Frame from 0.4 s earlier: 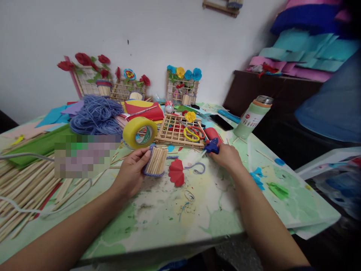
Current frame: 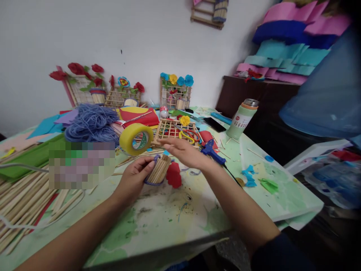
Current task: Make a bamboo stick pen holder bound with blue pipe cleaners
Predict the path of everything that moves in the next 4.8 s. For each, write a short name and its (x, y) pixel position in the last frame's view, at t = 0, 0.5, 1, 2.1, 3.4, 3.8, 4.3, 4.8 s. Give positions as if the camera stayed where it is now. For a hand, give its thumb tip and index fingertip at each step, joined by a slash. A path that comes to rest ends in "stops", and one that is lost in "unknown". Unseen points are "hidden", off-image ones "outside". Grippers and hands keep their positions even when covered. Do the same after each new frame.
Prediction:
bamboo stick pen holder: (159, 170) (159, 172) (159, 172) (154, 175) (142, 161) (143, 168) (143, 168) (146, 170)
blue braided yarn strand: (153, 163) (158, 160) (157, 161) hidden (145, 156) (146, 157) (148, 157) (150, 156)
left hand: (157, 163)/(157, 159) (157, 164)/(159, 162) (158, 164)/(159, 163) (154, 163)/(153, 159) (142, 158)/(140, 155) (144, 159)/(141, 156) (147, 159)/(146, 156) (150, 158)/(147, 156)
right hand: (166, 146)/(160, 145) (155, 148)/(163, 156) (156, 149)/(163, 155) (156, 156)/(160, 162) (152, 160)/(156, 164) (154, 155)/(161, 165) (152, 159)/(154, 158) (154, 158)/(155, 166)

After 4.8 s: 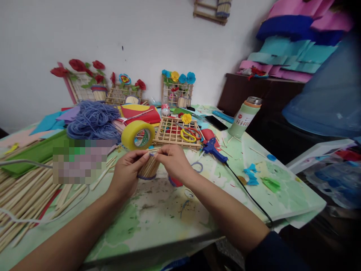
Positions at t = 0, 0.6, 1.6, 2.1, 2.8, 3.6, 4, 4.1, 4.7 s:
bamboo stick pen holder: (148, 167) (147, 166) (143, 160) (145, 161) (149, 167) (158, 171) (160, 177) (160, 177) (167, 175)
blue braided yarn strand: (152, 153) (149, 152) (146, 148) (146, 149) (146, 151) (156, 158) (155, 160) (154, 160) (160, 158)
left hand: (152, 155)/(149, 153) (147, 152)/(144, 151) (138, 147)/(136, 146) (138, 149)/(136, 146) unknown
right hand: (156, 155)/(157, 163) (155, 153)/(157, 161) (157, 150)/(163, 157) (158, 149)/(164, 155) (155, 151)/(158, 152) (156, 158)/(162, 160) (155, 159)/(163, 163) (157, 158)/(164, 162) (167, 156)/(169, 157)

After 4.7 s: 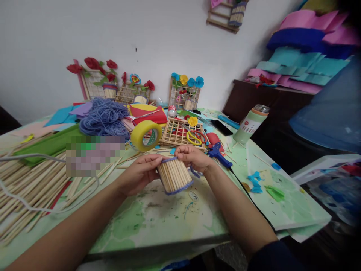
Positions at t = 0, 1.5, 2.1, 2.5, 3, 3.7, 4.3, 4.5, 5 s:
blue hot glue gun: (217, 153) (215, 146) (215, 151) (225, 141) (178, 149) (171, 158) (177, 160) stops
bamboo stick pen holder: (175, 175) (166, 148) (163, 153) (171, 151) (167, 163) (164, 155) (167, 152) stops
blue braided yarn strand: (169, 159) (169, 147) (164, 158) (170, 154) (166, 157) (162, 173) (165, 171) stops
left hand: (164, 159)/(169, 160) (152, 148)/(153, 146) (145, 147)/(148, 149) (158, 150)/(161, 150) (162, 155)/(166, 156) (159, 153)/(164, 155) (157, 153)/(161, 152) stops
right hand: (176, 157)/(177, 158) (218, 146)/(218, 142) (219, 159)/(219, 158) (221, 151)/(218, 147) (174, 163)/(174, 156) (167, 172)/(166, 166) (176, 169)/(178, 178) stops

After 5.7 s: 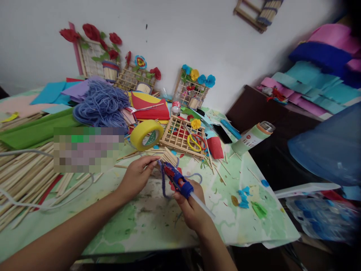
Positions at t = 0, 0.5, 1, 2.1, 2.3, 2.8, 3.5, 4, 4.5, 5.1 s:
blue hot glue gun: (178, 180) (183, 176) (191, 171) (202, 165) stops
bamboo stick pen holder: (168, 160) (168, 162) (172, 166) (167, 166) (166, 167) (172, 174) (179, 181) (173, 183) (170, 185) (168, 189)
blue braided yarn strand: (163, 180) (165, 180) (164, 180) (165, 166) (165, 166) (169, 165) (172, 171) (167, 172) stops
left hand: (157, 161)/(161, 158) (158, 163)/(162, 159) (160, 165)/(164, 162) (158, 166)/(165, 163) (159, 167)/(165, 164) (161, 168)/(166, 166) (161, 174)/(169, 172) (165, 174)/(168, 171) (165, 173)/(166, 173) (166, 174)/(166, 175)
right hand: (176, 192)/(173, 193) (181, 188)/(178, 193) (188, 180)/(185, 184) (166, 169)/(165, 175) (169, 168)/(168, 172) (177, 160)/(178, 163) (180, 164)/(179, 167) (169, 167)/(172, 172) (168, 167)/(172, 173) (168, 166)/(174, 177)

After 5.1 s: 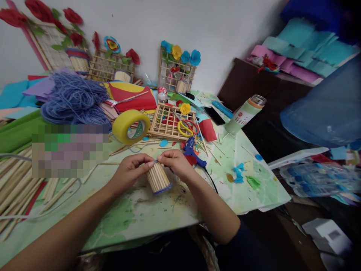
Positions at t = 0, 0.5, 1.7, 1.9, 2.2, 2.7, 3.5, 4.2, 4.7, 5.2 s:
blue hot glue gun: (192, 151) (192, 151) (187, 148) (186, 147) (189, 148) (190, 150) (191, 147) (180, 153) (195, 161) (183, 159)
bamboo stick pen holder: (159, 178) (148, 165) (156, 176) (147, 157) (140, 150) (134, 143) (142, 146) (166, 170) (163, 168) (157, 158)
blue braided yarn strand: (156, 161) (155, 151) (162, 151) (136, 145) hidden hidden (127, 138) (161, 165) (158, 162) (158, 161)
left hand: (155, 163)/(156, 165) (141, 152)/(140, 152) (152, 160)/(151, 161) (137, 148)/(138, 147) (128, 145)/(132, 140) (121, 143)/(124, 139) (134, 143)/(130, 140) (160, 171)/(164, 165) (156, 166)/(159, 161) (151, 161)/(154, 155)
right hand: (155, 156)/(164, 165) (170, 147)/(173, 159) (175, 141)/(173, 143) (183, 138)/(185, 136) (189, 141)/(194, 139) (202, 138)/(200, 145) (193, 156)/(196, 155) (176, 155)/(170, 157) (204, 179)/(184, 175) (182, 173)/(179, 170)

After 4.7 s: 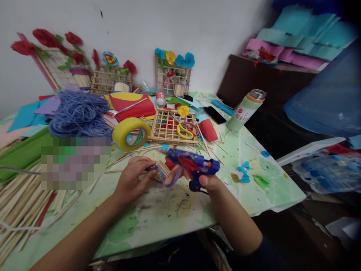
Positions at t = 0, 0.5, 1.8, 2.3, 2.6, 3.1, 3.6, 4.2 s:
blue hot glue gun: (192, 163) (179, 162) (173, 167) (175, 166) (191, 146) (193, 148) (196, 151) (196, 151)
bamboo stick pen holder: (162, 172) (156, 163) (152, 167) (153, 167) (157, 170) (156, 174) (157, 175) (158, 179)
blue braided yarn strand: (157, 167) (157, 166) (153, 165) (153, 162) (156, 166) (157, 166) (151, 162) (156, 165)
left hand: (156, 171)/(159, 165) (150, 166)/(153, 160) (148, 164)/(148, 159) (148, 164)/(149, 159) (150, 165)/(149, 160) (150, 164)/(149, 160) (152, 166)/(152, 161) (153, 169)/(154, 166)
right hand: (200, 182)/(182, 178) (179, 177)/(177, 174) (172, 184)/(181, 180) (172, 181)/(183, 179) (185, 152)/(193, 153) (187, 150)/(192, 140) (158, 157)/(159, 162) (159, 160)/(164, 166)

